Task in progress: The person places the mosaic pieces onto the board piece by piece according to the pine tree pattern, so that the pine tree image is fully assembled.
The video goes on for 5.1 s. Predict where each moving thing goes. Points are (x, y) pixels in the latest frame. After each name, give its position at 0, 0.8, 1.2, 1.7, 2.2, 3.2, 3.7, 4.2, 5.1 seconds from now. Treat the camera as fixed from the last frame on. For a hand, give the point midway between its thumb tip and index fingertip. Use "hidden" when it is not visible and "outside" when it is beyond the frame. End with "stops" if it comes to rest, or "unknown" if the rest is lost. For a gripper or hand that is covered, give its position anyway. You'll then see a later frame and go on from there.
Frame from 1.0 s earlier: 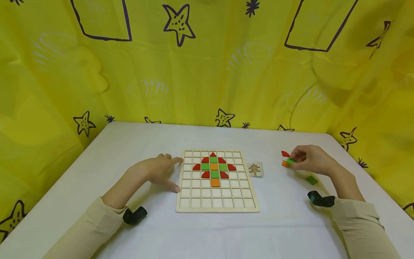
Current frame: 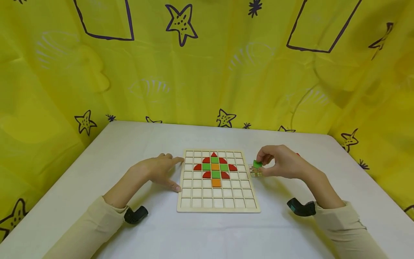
green square tile: (257, 165) (233, 182) (227, 184) stops
right hand: (263, 169) (237, 185) (233, 186) (227, 186) (224, 188) (250, 177) (269, 168) (283, 165) (295, 163)

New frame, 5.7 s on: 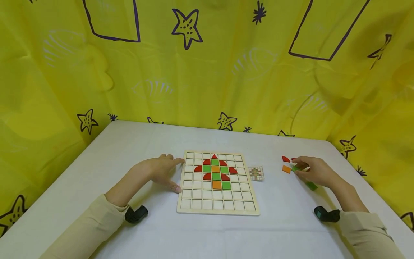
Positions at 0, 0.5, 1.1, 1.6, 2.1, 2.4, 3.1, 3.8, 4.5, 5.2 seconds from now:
green square tile: (295, 168) (294, 170) (283, 169) (272, 169) (259, 168) (250, 169) (231, 174) (215, 180) (208, 184) (207, 184)
right hand: (297, 169) (295, 172) (284, 172) (274, 172) (262, 173) (254, 172) (235, 178) (218, 185) (210, 189) (224, 169)

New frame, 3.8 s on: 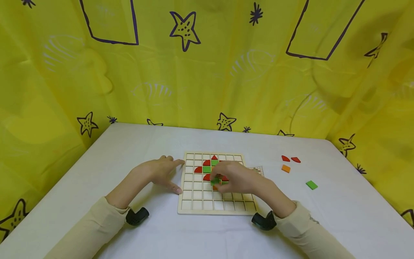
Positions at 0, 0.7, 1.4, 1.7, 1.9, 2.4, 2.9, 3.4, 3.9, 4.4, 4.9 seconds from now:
green square tile: (215, 181) (208, 184) stops
right hand: (218, 186) (210, 189) (223, 169) (240, 155) (252, 148) (276, 139) (288, 143) (289, 148) (288, 156) stops

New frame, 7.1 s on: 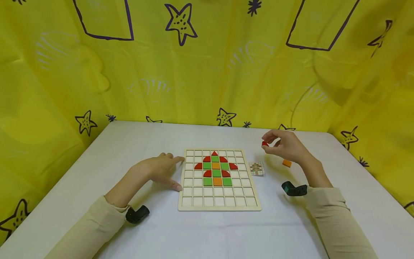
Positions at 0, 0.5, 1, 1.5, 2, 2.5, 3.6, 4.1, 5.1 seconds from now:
red quarter-circle tile: (265, 144) (255, 147) (244, 156) (239, 173) (237, 180) stops
right hand: (267, 145) (255, 148) (246, 159) (239, 175) (237, 183) (237, 184) (272, 155) (291, 151) (302, 156)

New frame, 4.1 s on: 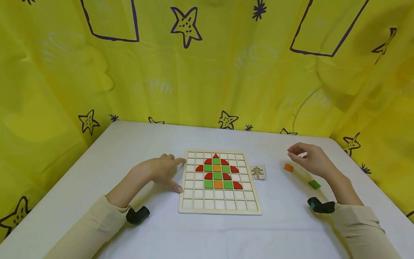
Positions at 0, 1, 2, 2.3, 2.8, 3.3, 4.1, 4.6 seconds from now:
red quarter-circle tile: hidden (300, 159) (294, 163) (291, 164) (287, 161) (281, 159) (267, 160) (255, 162)
right hand: (293, 155) (304, 160) (296, 166) (294, 167) (292, 165) (287, 164) (271, 164) (259, 166)

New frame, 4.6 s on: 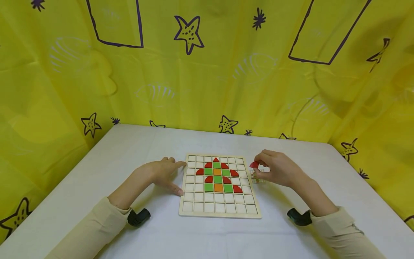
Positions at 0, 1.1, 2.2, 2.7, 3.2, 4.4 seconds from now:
red quarter-circle tile: (254, 165) (224, 172) (200, 187) stops
right hand: (259, 169) (228, 176) (205, 190) (203, 191) (212, 185) (257, 170)

